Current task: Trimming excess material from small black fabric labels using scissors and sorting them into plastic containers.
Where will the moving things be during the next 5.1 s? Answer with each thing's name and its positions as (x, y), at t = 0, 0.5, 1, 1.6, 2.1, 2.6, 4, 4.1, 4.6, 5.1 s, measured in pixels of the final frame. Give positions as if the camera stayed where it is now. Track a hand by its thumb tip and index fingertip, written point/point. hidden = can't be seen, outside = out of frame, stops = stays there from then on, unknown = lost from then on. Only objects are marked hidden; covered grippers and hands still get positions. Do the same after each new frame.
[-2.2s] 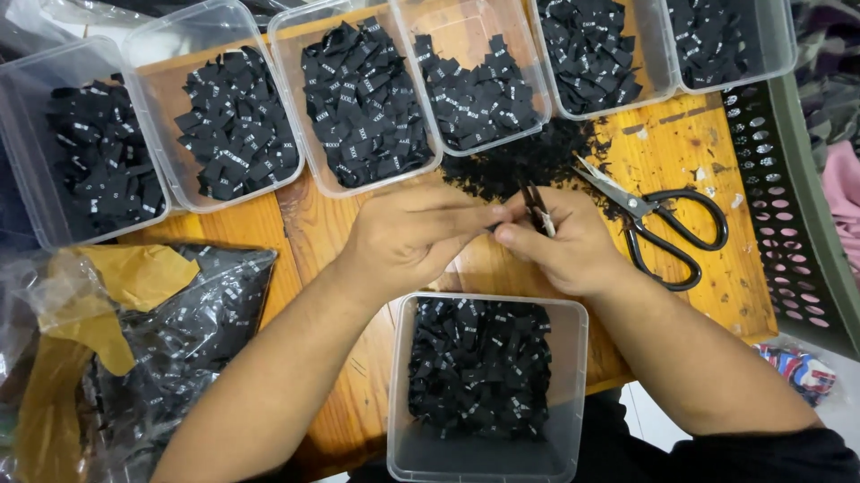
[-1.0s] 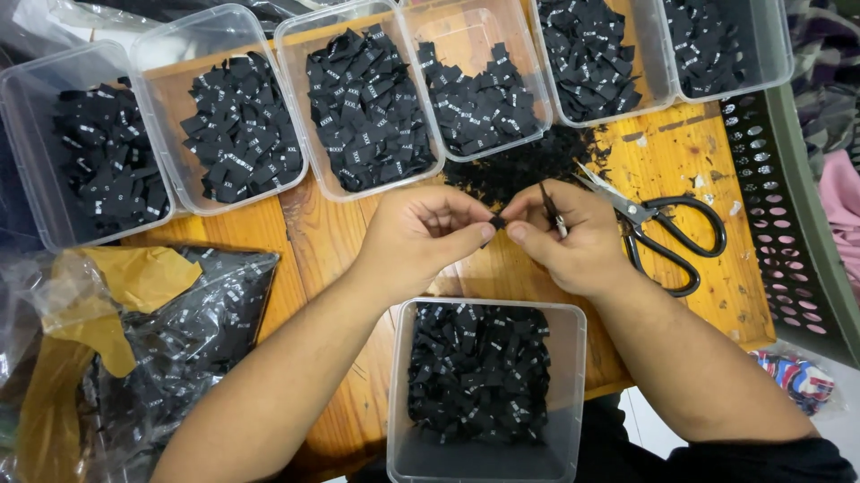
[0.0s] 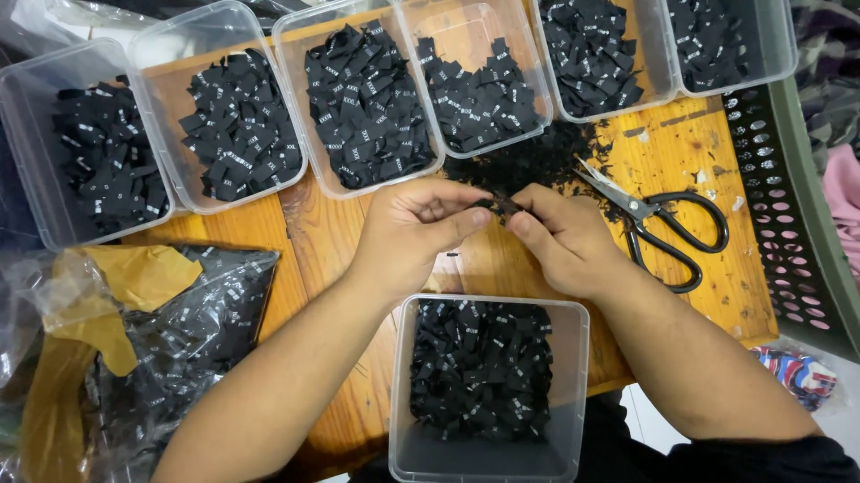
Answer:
small thread snips: (505, 207) (499, 207) (499, 206) (496, 206) (514, 201) (546, 203) (552, 204) (551, 200) (573, 153) (568, 161)
left hand: (487, 218)/(483, 197) (479, 208)/(479, 193) (484, 204)/(482, 189) (484, 203)/(482, 191) (484, 204)/(485, 189) (490, 215)/(501, 197) (478, 220)/(471, 201) (479, 220)/(475, 201) (484, 226)/(490, 217) (473, 301)/(463, 300)
right hand: (516, 209)/(506, 223) (513, 212)/(505, 229) (510, 212)/(503, 229) (509, 208)/(502, 230) (522, 202)/(514, 228) (507, 203)/(506, 206) (508, 205)/(506, 194) (505, 200)/(506, 194) (544, 146)/(548, 107) (559, 163)/(541, 164)

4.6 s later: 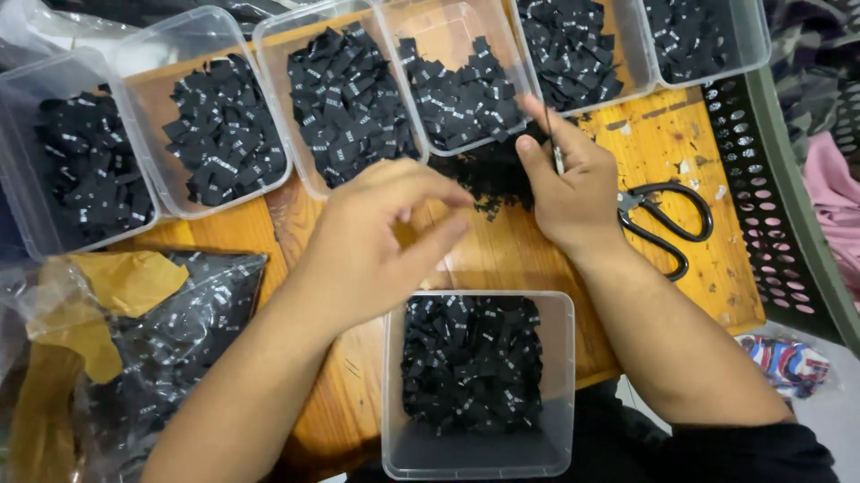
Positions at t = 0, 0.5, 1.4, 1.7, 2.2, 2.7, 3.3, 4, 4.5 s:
small thread snips: (555, 148) (550, 156) (559, 153) (557, 160) (561, 160) (562, 161) (556, 161) (550, 173) (551, 175)
left hand: (466, 221)/(471, 212) (459, 296)/(449, 295) (415, 249)/(423, 254) (400, 319)/(423, 330) (414, 285)/(410, 310) (420, 307)/(422, 318) (431, 319)/(437, 324) (501, 393)/(523, 327) (439, 347)/(445, 360)
right hand: (525, 141)/(528, 102) (541, 158)/(524, 159) (539, 149)/(540, 113) (538, 154)/(528, 122) (539, 150)/(530, 125) (541, 157)/(540, 125) (538, 161)/(537, 127) (531, 167)/(527, 138) (530, 167)/(527, 149)

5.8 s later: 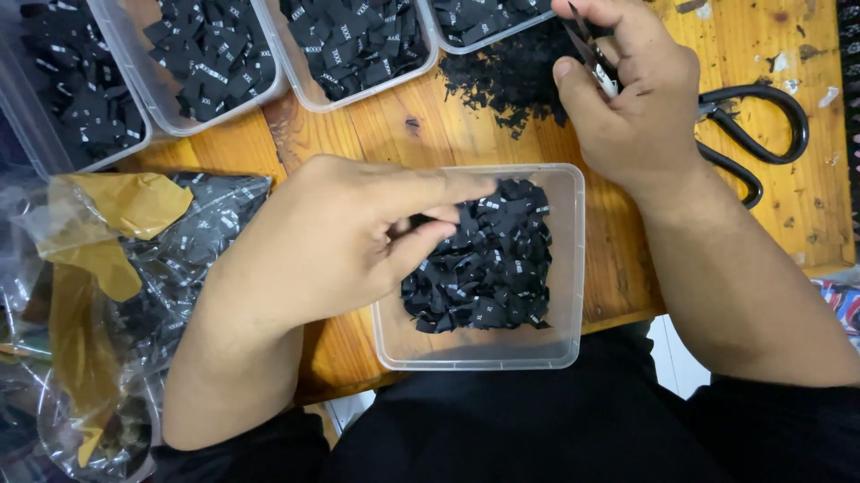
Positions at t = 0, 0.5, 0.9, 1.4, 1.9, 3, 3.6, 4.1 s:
small thread snips: (594, 59) (596, 60) (596, 60) (600, 65) (606, 67) (608, 64) (619, 70) (623, 71)
left hand: (453, 222)/(484, 194) (403, 267)/(433, 260) (415, 302)/(448, 286) (420, 314)/(414, 320) (396, 260)/(429, 244) (381, 223)/(410, 211) (440, 300)/(437, 322) (457, 296)/(465, 308)
right hand: (566, 51)/(567, 7) (567, 53)/(569, 8) (569, 54)/(569, 9) (568, 54)/(567, 15) (571, 53)/(571, 3) (577, 48)/(574, 4) (584, 47)/(621, 89) (587, 49)/(622, 99)

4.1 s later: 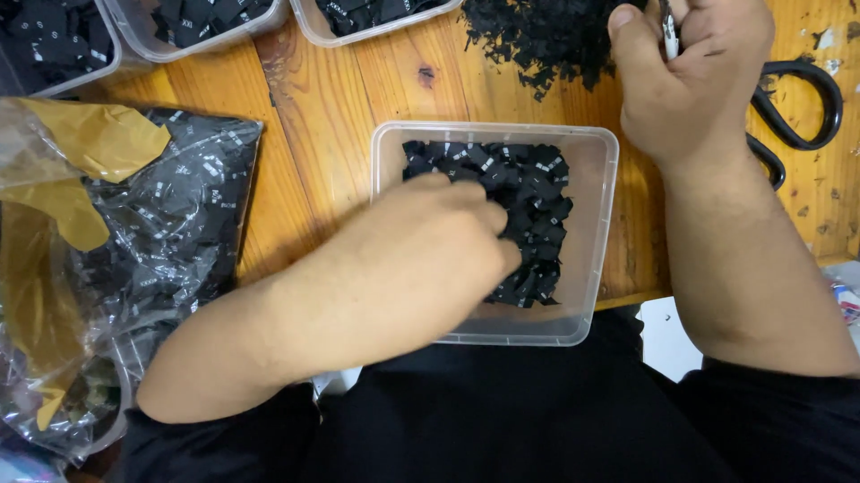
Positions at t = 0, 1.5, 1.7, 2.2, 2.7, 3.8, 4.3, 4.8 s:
small thread snips: (668, 27) (665, 26) (661, 26) (666, 18) (677, 18) (582, 68) (577, 60) (597, 34)
small black fabric label: hidden hidden hidden hidden hidden (476, 126) (497, 56) (513, 81)
left hand: (465, 265)/(473, 278) (430, 232)/(484, 230) (512, 215)/(534, 203) (423, 165)/(432, 183) (440, 203)/(433, 230) (475, 119)/(475, 113) (492, 69)/(489, 34) (508, 92)/(513, 45)
right hand: outside/(663, 60) outside/(635, 15) outside/(644, 38) outside outside (528, 113)/(538, 39) (524, 88)/(515, 60) (527, 71)/(529, 75)

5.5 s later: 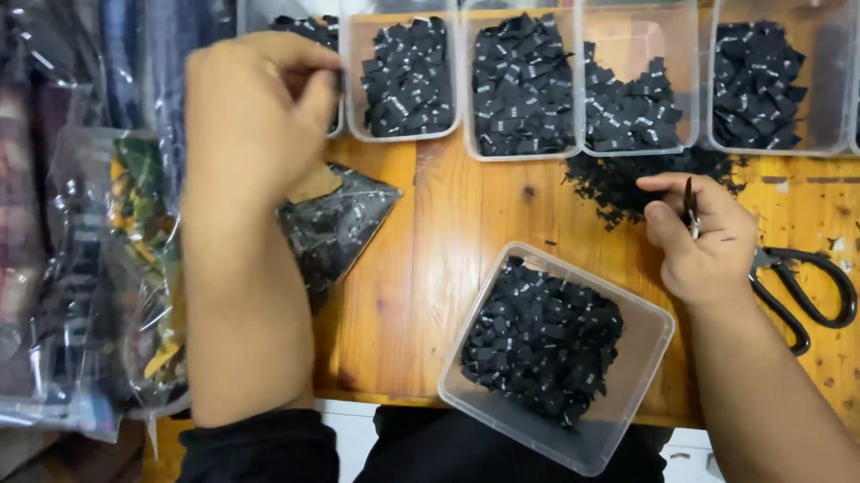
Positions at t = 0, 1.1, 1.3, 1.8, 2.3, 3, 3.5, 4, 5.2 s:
clear square plastic tub of black labels: (556, 357) (556, 357) (556, 357) (548, 344) (539, 309) (522, 327) (516, 330) (519, 337) (516, 352)
small thread snips: (691, 209) (683, 230) (637, 230) (593, 241) (578, 262) stops
small black fabric label: hidden hidden hidden hidden hidden (567, 364) (550, 361) (555, 326) hidden
left hand: (322, 80)/(347, 71) (494, 296)/(505, 296) (497, 292)/(501, 285) (482, 318)/(502, 250) (447, 287)/(477, 243) (449, 272)/(476, 264) (449, 274)/(475, 263) (457, 277)/(480, 263) (449, 279)/(485, 266)
right hand: (653, 200)/(646, 187) (653, 222)/(655, 192) (625, 236)/(627, 212) (583, 248)/(585, 214) (589, 259)/(593, 229) (556, 374)/(579, 357) (547, 369)/(555, 363) (560, 325)/(551, 321) (526, 128)/(537, 143)

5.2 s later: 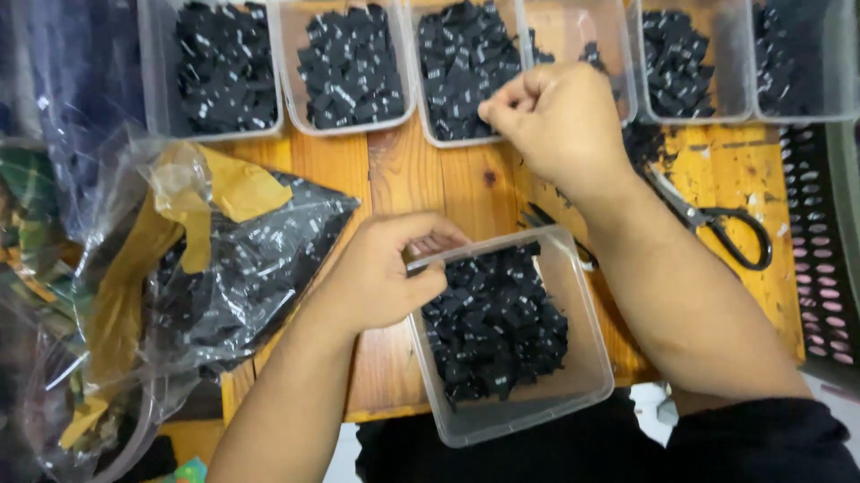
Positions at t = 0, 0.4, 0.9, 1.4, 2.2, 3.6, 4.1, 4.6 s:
clear square plastic tub of black labels: (508, 333) (508, 331) (506, 319) (505, 321) (512, 322) (491, 272) (488, 275) (480, 277)
left hand: (432, 267)/(469, 247) (435, 263)/(470, 246) (442, 259)/(474, 240) (438, 260)/(473, 242) (441, 260)/(473, 242) (434, 197)/(451, 185) (431, 199)/(444, 187) (431, 200)/(445, 191)
right hand: (487, 101)/(501, 116) (515, 247)/(497, 235) (562, 320)/(549, 329) (562, 319)/(563, 348) (535, 330)/(553, 331) (515, 112)/(517, 117) (491, 342)/(461, 317) (480, 255)/(456, 246)

